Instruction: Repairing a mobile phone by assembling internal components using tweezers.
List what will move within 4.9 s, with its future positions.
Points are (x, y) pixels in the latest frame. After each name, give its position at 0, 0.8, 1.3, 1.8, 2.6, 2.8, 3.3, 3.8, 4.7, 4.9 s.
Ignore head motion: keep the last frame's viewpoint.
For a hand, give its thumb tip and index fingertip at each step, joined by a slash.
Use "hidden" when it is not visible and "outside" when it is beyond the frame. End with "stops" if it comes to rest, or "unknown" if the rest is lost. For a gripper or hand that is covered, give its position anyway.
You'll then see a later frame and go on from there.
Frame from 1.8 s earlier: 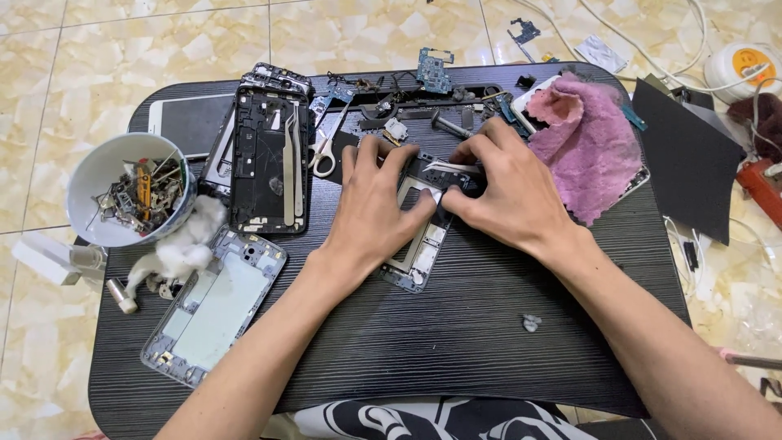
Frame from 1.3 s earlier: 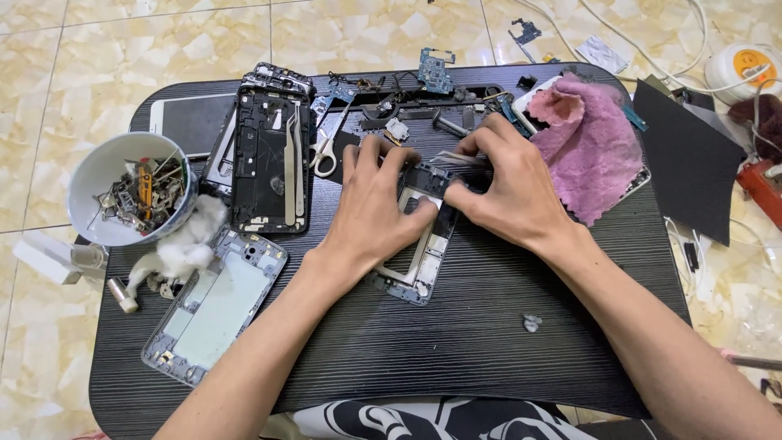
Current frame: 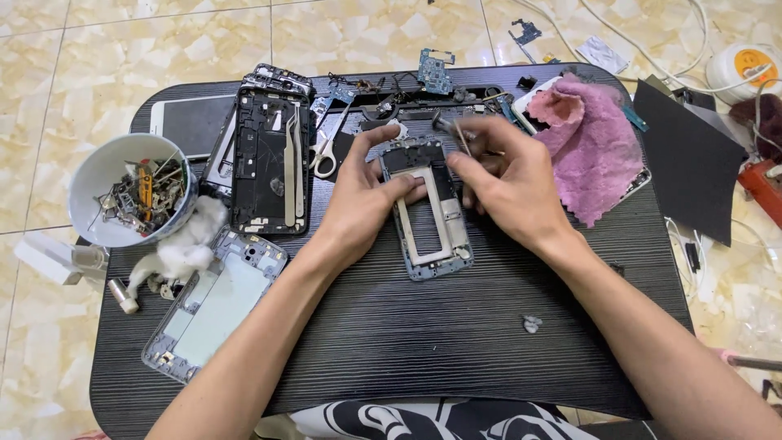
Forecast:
curved metal tweezers: (463, 139) (500, 169) (469, 173) (459, 186) (476, 171) (488, 165) (494, 159) (495, 156) (452, 202) (450, 203)
left hand: (410, 183)/(393, 132) (420, 191)/(411, 134) (417, 188)/(409, 130) (418, 188)/(410, 129) (418, 193)/(410, 135) (418, 194)/(412, 134) (419, 193)/(412, 135) (421, 192)/(416, 136) (410, 177)/(406, 131) (403, 159)/(410, 132)
right hand: (454, 159)/(451, 123) (455, 156)/(461, 139) (433, 164)/(443, 155) (421, 165)/(439, 166) (432, 157)/(447, 161) (442, 148)/(455, 157) (452, 138)/(463, 152) (452, 140)/(462, 148) (421, 180)/(436, 198) (423, 180)/(432, 200)

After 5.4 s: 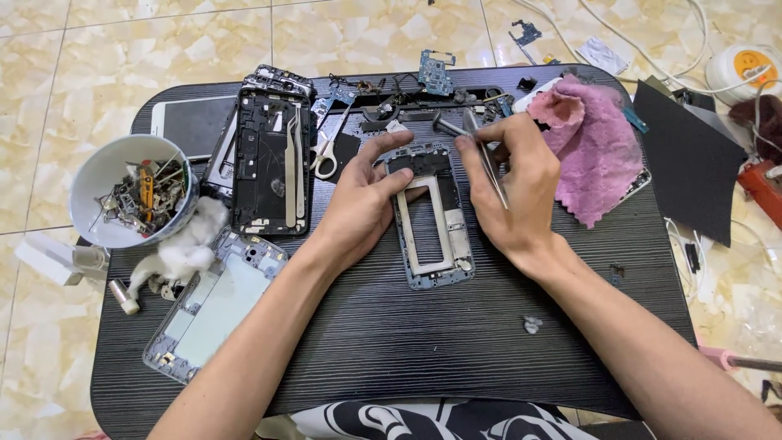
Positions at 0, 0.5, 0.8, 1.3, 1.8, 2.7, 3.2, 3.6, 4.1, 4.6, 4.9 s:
curved metal tweezers: (487, 161) (487, 163) (488, 161) (486, 162) (481, 179) (501, 154) (496, 156) (494, 157) (472, 182) (484, 162) (486, 159)
left hand: (409, 173)/(407, 133) (409, 176)/(406, 131) (410, 187)/(424, 116) (405, 188)/(419, 121) (409, 186)/(417, 125) (413, 168)/(425, 142) (416, 168)/(426, 146) (417, 171)/(427, 148) (412, 164)/(422, 143) stops
right hand: (461, 134)/(479, 140) (463, 139)/(471, 137) (459, 145)/(464, 140) (451, 149)/(457, 142) (443, 158)/(460, 153) (461, 140)/(474, 138) (457, 151)/(469, 151) (452, 154)/(463, 155) (437, 165)/(442, 172) (444, 159)/(454, 156) (445, 158)/(456, 158)

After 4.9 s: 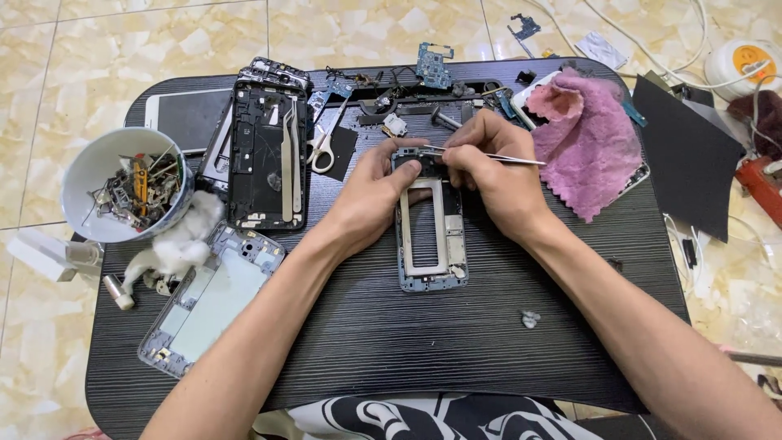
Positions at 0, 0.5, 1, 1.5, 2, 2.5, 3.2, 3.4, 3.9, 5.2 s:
curved metal tweezers: (486, 155) (467, 183) (487, 154) (490, 153) (472, 180) (485, 159) (493, 151) (489, 153) (477, 171) (484, 161)
right hand: (445, 155)/(456, 155) (440, 163)/(443, 169) (446, 152)/(457, 153) (447, 150)/(461, 153) (437, 168)/(441, 171) (443, 156)/(452, 155) (453, 143)/(461, 150) (450, 147)/(459, 151) (440, 163)/(443, 166) (441, 153)/(450, 153)

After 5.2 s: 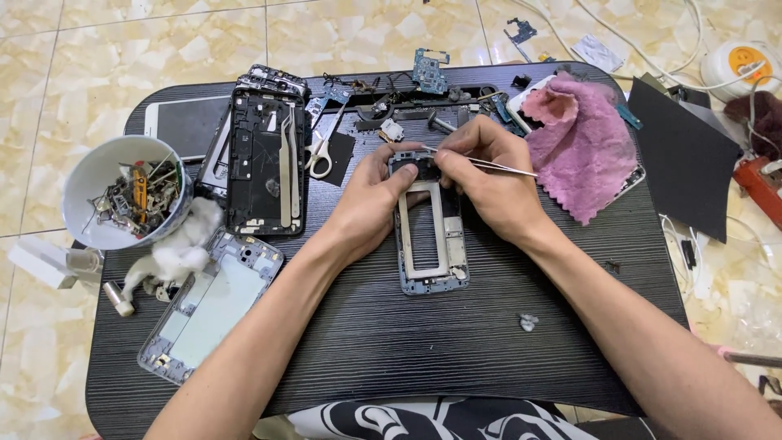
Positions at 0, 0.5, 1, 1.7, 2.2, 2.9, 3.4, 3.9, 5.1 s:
phone mid-frame with rectangular opening: (429, 222) (430, 222) (432, 218) (432, 214) (422, 209) (410, 211) (408, 208) (406, 206) (386, 170)
curved metal tweezers: (481, 163) (481, 166) (475, 165) (467, 172) (477, 164) (478, 162) (475, 164) (467, 172) (486, 168)
left hand: (408, 170)/(417, 147) (408, 169)/(416, 144) (403, 167)/(408, 143) (403, 163)/(405, 135) (400, 156)/(400, 126) (416, 175)/(404, 129) (414, 168)/(397, 120) (414, 170)/(399, 121) (339, 128)/(355, 108)

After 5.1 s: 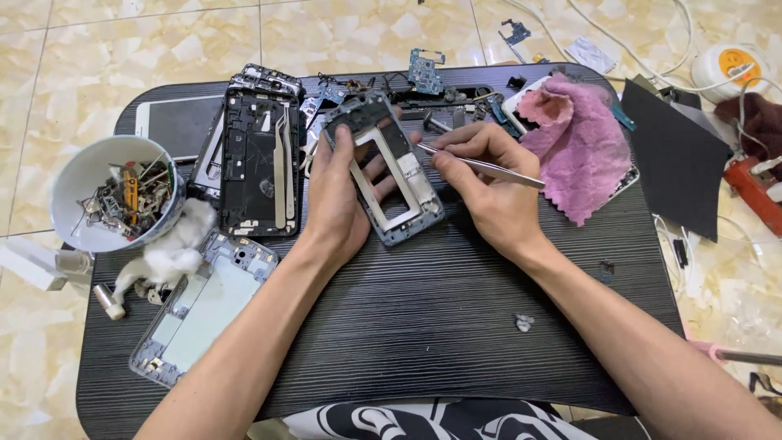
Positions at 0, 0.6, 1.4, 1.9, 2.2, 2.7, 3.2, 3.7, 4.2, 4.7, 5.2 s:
phone mid-frame with rectangular opening: (384, 169) (373, 159) (390, 177) (398, 203) stops
curved metal tweezers: (484, 167) (468, 192) (488, 162) (501, 157) (493, 157) (485, 182) (481, 189) (476, 174) (470, 156) (465, 139) (465, 139)
left hand: (337, 126)/(354, 107) (356, 129)/(375, 108) (397, 168)/(361, 114) (389, 171)/(390, 149) (390, 162)/(388, 140) (386, 161)/(391, 148) (378, 152)/(387, 147) (376, 159)/(379, 152) (351, 138)/(352, 133) (361, 127)/(352, 116) (356, 130)/(352, 129)
right hand: (438, 156)/(455, 160) (426, 168)/(445, 179) (451, 144)/(446, 155) (446, 154)/(459, 150) (433, 164)/(446, 159) (463, 148)/(466, 149) (483, 148)/(466, 158) (453, 164)/(440, 169) (462, 155)/(444, 171) (466, 154)/(454, 159) (461, 157)/(450, 159)

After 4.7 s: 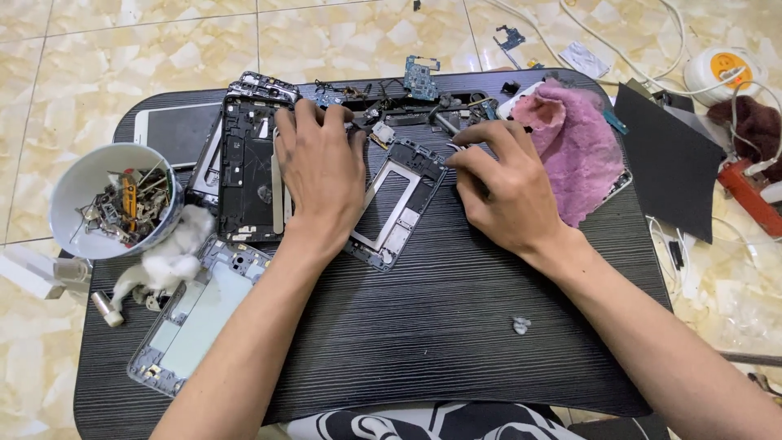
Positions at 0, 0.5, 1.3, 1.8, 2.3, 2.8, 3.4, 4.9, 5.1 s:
small silver phone component: (382, 133) (382, 133) (382, 133) (382, 133) (382, 133) (387, 136) (400, 129) (402, 114) (402, 114)
left hand: (358, 134)/(349, 123) (353, 137)/(349, 136) (402, 157)/(405, 144) (392, 151)/(397, 140) (371, 145)/(375, 122) (380, 137)/(377, 129) (401, 132)/(396, 122) (400, 154)/(391, 146) (401, 149)/(392, 147)
right hand: (463, 159)/(450, 165) (458, 162)/(447, 164) (423, 159)/(414, 157) (448, 169)/(442, 167) (440, 190)/(433, 193) (443, 198)/(435, 186) (444, 196)/(434, 183) (432, 204)/(423, 203) (429, 207)/(419, 206)

